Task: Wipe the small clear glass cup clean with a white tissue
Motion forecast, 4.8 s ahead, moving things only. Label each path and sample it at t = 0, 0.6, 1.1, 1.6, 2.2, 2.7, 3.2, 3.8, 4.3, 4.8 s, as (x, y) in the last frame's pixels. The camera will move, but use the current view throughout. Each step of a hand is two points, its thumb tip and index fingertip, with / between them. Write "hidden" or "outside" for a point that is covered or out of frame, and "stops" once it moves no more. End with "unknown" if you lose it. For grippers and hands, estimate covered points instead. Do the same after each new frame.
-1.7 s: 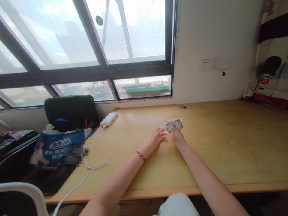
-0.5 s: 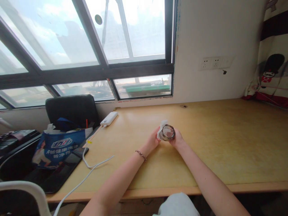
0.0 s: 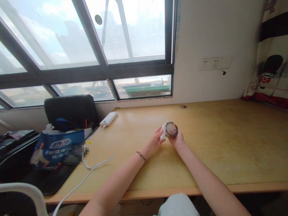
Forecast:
small clear glass cup: (171, 130) (164, 130) (165, 127) (164, 126) (166, 125) (166, 125) (165, 133) (168, 128) (170, 129) (170, 129)
white tissue: (164, 130) (157, 129) (159, 128) (158, 130) (162, 130) (160, 126) (162, 128) (161, 134) (163, 128) (163, 130)
left hand: (164, 130)/(165, 128) (159, 128)/(160, 128) (159, 127)/(160, 128) (160, 128)/(160, 128) (164, 131)/(165, 127) (165, 132)/(163, 127) (161, 128)/(162, 130) (164, 130)/(164, 133) (161, 129)/(164, 125) (164, 131)/(164, 128)
right hand: (172, 128)/(170, 127) (170, 124)/(167, 126) (171, 126)/(169, 127) (170, 125)/(167, 126) (170, 125)/(169, 123) (165, 127)/(164, 126) (166, 129)/(165, 134) (174, 124)/(173, 125) (175, 126)/(174, 127) unknown

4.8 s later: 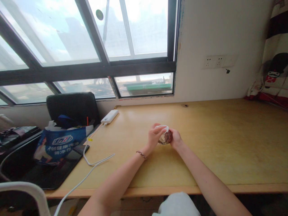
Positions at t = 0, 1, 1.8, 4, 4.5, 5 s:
left hand: (165, 130)/(166, 127) (166, 130)/(167, 128) (169, 136)/(172, 133) (163, 129)/(165, 129) (165, 132)/(168, 129) (164, 130)/(164, 130)

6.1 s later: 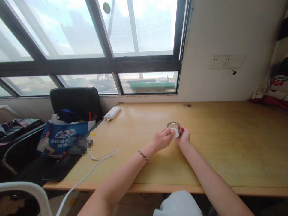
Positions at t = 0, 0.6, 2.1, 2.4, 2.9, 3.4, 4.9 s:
white tissue: (175, 133) (169, 128) (162, 121) (167, 124) (170, 128) (169, 127) (165, 131)
left hand: (173, 136)/(176, 132) (169, 130)/(170, 127) (163, 124)/(165, 123) (167, 130)/(170, 128) (173, 136)/(172, 135) (174, 137)/(171, 130) (166, 126)/(169, 127)

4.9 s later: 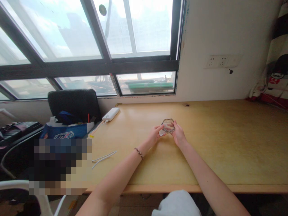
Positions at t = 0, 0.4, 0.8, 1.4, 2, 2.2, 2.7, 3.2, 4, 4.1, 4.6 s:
small clear glass cup: (168, 126) (167, 126) (167, 123) (203, 114) (204, 113) stops
white tissue: (162, 131) (161, 132) (160, 131) (161, 129) (162, 129) (163, 129) (163, 130) (166, 132) (165, 135) stops
left hand: (164, 126)/(167, 127) (162, 125)/(163, 126) (160, 125)/(163, 126) (160, 126)/(162, 127) (161, 126)/(163, 127) (161, 127)/(163, 128) (161, 126)/(165, 128) (168, 134)/(168, 131) (157, 128)/(158, 129) (157, 128)/(159, 128) (160, 130)/(161, 130)
right hand: (174, 121)/(170, 123) (169, 125)/(170, 121) (166, 130)/(164, 128) (203, 117)/(204, 116) (205, 115)/(205, 115) (203, 115)/(204, 115) (192, 118)/(192, 113) (169, 131)/(169, 128) (173, 129)/(174, 127) stops

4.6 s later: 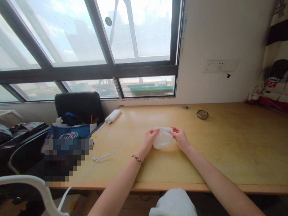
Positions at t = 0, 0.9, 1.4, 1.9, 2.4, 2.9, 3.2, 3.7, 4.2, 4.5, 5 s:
white tissue: (164, 137) (165, 146) (165, 136) (167, 135) (166, 133) (161, 127) (169, 131) (167, 131) (163, 133) (166, 131) (165, 134)
left hand: (159, 130)/(160, 131) (163, 135)/(165, 139) (161, 132)/(162, 130) (162, 133)/(164, 134) (163, 134)/(165, 134) (164, 136)/(164, 127) (169, 141)/(169, 132) (166, 137)/(166, 129) (161, 135)/(162, 131) (160, 134)/(161, 133) (158, 132)/(159, 132)
right hand: (170, 131)/(171, 129) (169, 132)/(169, 129) (169, 133)/(171, 128) (175, 127)/(176, 125) (175, 128)/(178, 123) (167, 133)/(173, 124) (172, 129)/(175, 123) (175, 127)/(176, 122) (171, 131)/(169, 129) (170, 132)/(169, 132) (173, 133)/(171, 131)

